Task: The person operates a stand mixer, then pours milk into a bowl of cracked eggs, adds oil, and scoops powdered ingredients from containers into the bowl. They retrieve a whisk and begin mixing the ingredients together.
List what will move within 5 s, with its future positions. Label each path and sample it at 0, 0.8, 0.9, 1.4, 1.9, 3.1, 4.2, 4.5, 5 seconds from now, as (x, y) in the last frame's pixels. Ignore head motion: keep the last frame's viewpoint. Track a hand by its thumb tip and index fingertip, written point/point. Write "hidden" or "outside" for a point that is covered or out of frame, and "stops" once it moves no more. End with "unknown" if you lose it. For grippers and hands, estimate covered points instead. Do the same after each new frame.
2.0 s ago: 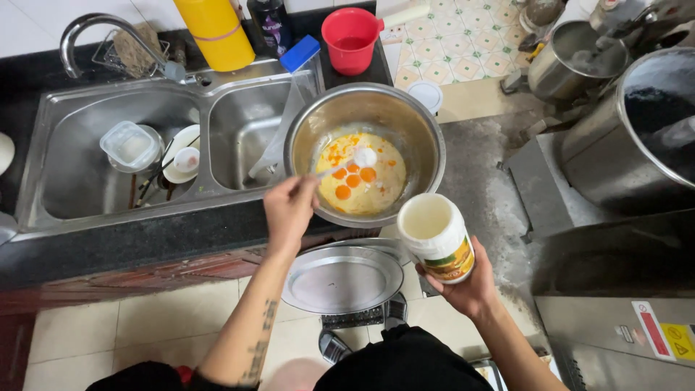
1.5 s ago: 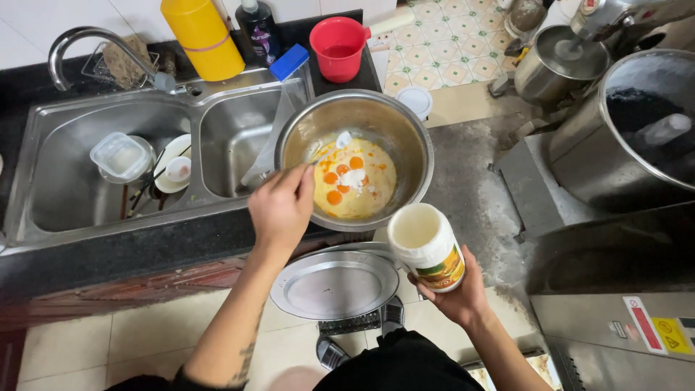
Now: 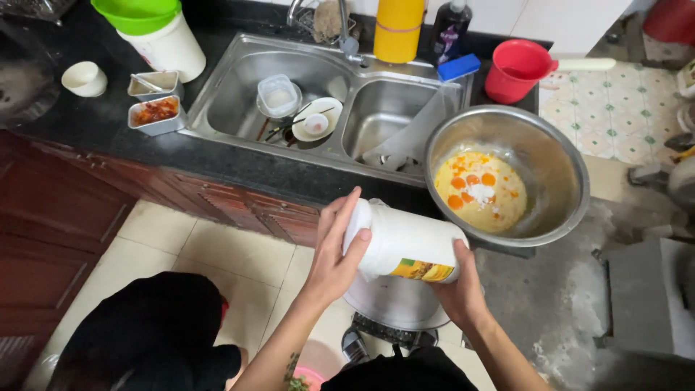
white plastic jar with yellow label: (410, 245) (466, 247) (473, 234) outside hidden hidden hidden hidden hidden
white jar lid: (357, 229) (435, 251) (442, 232) outside hidden hidden hidden hidden hidden
left hand: (364, 232)/(356, 192) (442, 290)/(467, 246) (444, 273)/(464, 218) outside unknown
right hand: (458, 241)/(442, 228) (496, 208)/(458, 223) (511, 199)/(470, 212) outside outside outside outside outside unknown

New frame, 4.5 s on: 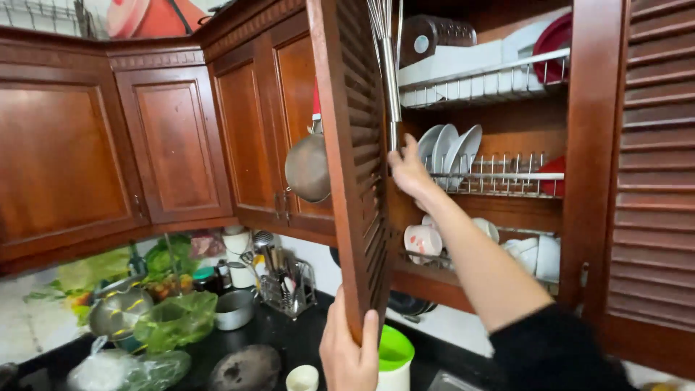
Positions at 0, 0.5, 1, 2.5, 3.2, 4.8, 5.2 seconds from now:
large metal whisk: (391, 76) (427, 56) (511, 142) hidden outside hidden hidden
louvered wooden cabinet door: (354, 163) (337, 169) (346, 175) hidden hidden hidden hidden
left hand: (371, 313)/(348, 282) (328, 307)/(309, 282) (388, 315)/(357, 285) outside outside unknown
right hand: (397, 150)/(411, 136) (427, 110)/(433, 116) (504, 226)/(514, 238) unknown

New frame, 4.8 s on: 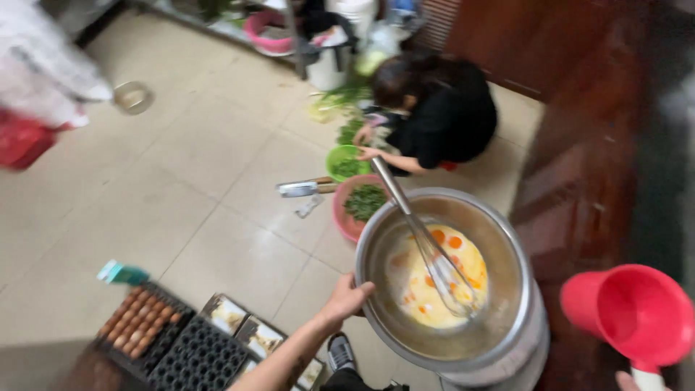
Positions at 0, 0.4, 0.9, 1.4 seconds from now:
steel mixing bowl with eggs: (443, 278) (242, 203) (98, 199) (122, 215)
large metal whisk: (424, 239) (225, 197) (73, 224) (108, 241)
red plastic scoop with white handle: (632, 315) (412, 177) (293, 131) (242, 149)
left hand: (370, 286)/(375, 283) (221, 262)/(225, 256) (125, 260)/(125, 262) (150, 257)/(151, 259)
right hand: (615, 339)/(624, 342) (426, 217)/(441, 231) (310, 143)/(317, 139) (252, 154)/(267, 156)

